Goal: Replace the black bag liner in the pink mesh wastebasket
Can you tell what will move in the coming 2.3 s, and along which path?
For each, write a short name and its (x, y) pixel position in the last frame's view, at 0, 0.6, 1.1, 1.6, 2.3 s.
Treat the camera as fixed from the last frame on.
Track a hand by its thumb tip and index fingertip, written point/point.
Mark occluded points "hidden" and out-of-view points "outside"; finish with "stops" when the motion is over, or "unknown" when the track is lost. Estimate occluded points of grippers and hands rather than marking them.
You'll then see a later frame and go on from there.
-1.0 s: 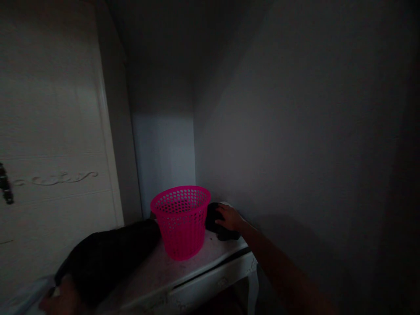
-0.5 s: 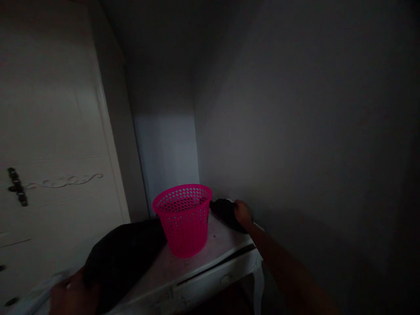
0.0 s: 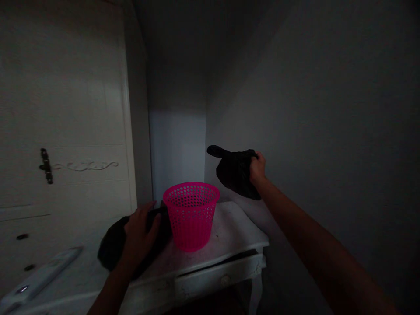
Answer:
black bag liner: (238, 172) (187, 189) (192, 196) (191, 197) (187, 191)
left hand: (158, 215)/(154, 204) (183, 207)/(184, 210) (182, 196)/(180, 198) (170, 189)/(169, 190) unknown
right hand: (250, 158)/(246, 153) (193, 171)/(189, 169) (196, 184)/(187, 177) (203, 184)/(203, 188) (217, 173)/(216, 171)

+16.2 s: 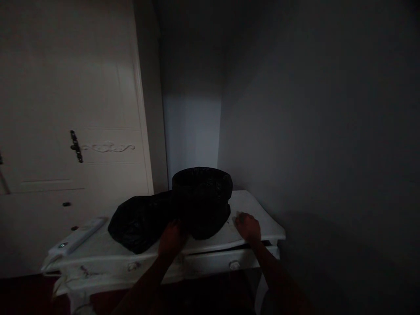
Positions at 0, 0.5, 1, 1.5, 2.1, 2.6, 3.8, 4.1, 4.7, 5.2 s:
black bag liner: (202, 201) (202, 201) (202, 201) (202, 201) (202, 201) (202, 201) (200, 197) (199, 192) (203, 179) (199, 177)
left hand: (182, 230)/(184, 225) (182, 228)/(184, 224) (183, 229)/(185, 222) (181, 229)/(184, 223) (181, 230)/(184, 223) (181, 230)/(185, 224) (179, 221)/(170, 209) (184, 206)/(170, 192) (194, 182)/(193, 182) (192, 183)/(193, 187)
right hand: (238, 218)/(240, 219) (238, 218)/(239, 219) (238, 218)/(239, 217) (238, 218)/(239, 217) (237, 218)/(239, 218) (237, 217)/(238, 218) (236, 213)/(232, 215) (227, 208)/(225, 201) (236, 189)/(231, 185) (223, 159)/(215, 154)

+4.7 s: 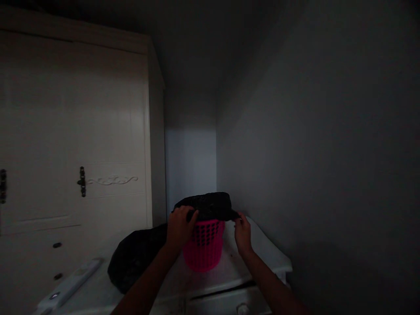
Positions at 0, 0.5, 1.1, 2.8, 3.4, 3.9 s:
black bag liner: (204, 207) (200, 206) (194, 209) (203, 203) (205, 205) (206, 206)
left hand: (196, 211)/(195, 212) (194, 213)/(195, 217) (199, 215)/(200, 222) (172, 184)/(170, 185) (177, 212)/(172, 201) (180, 201)/(175, 189)
right hand: (236, 216)/(231, 212) (221, 187)/(214, 182) (193, 193)/(187, 189) (243, 184)/(242, 184) (250, 200)/(252, 193) (239, 200)/(232, 184)

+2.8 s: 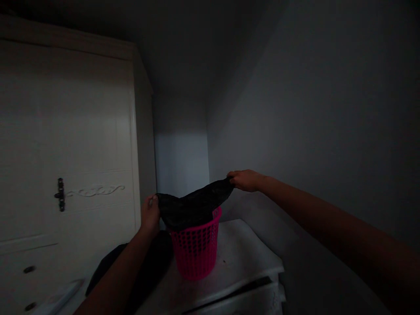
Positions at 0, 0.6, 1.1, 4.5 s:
left hand: (159, 192)/(158, 193) (165, 221)/(160, 209) (168, 208)/(163, 197) (164, 208)/(163, 208)
right hand: (233, 187)/(231, 187) (240, 203)/(242, 196) (228, 203)/(222, 187) (206, 209)/(205, 206)

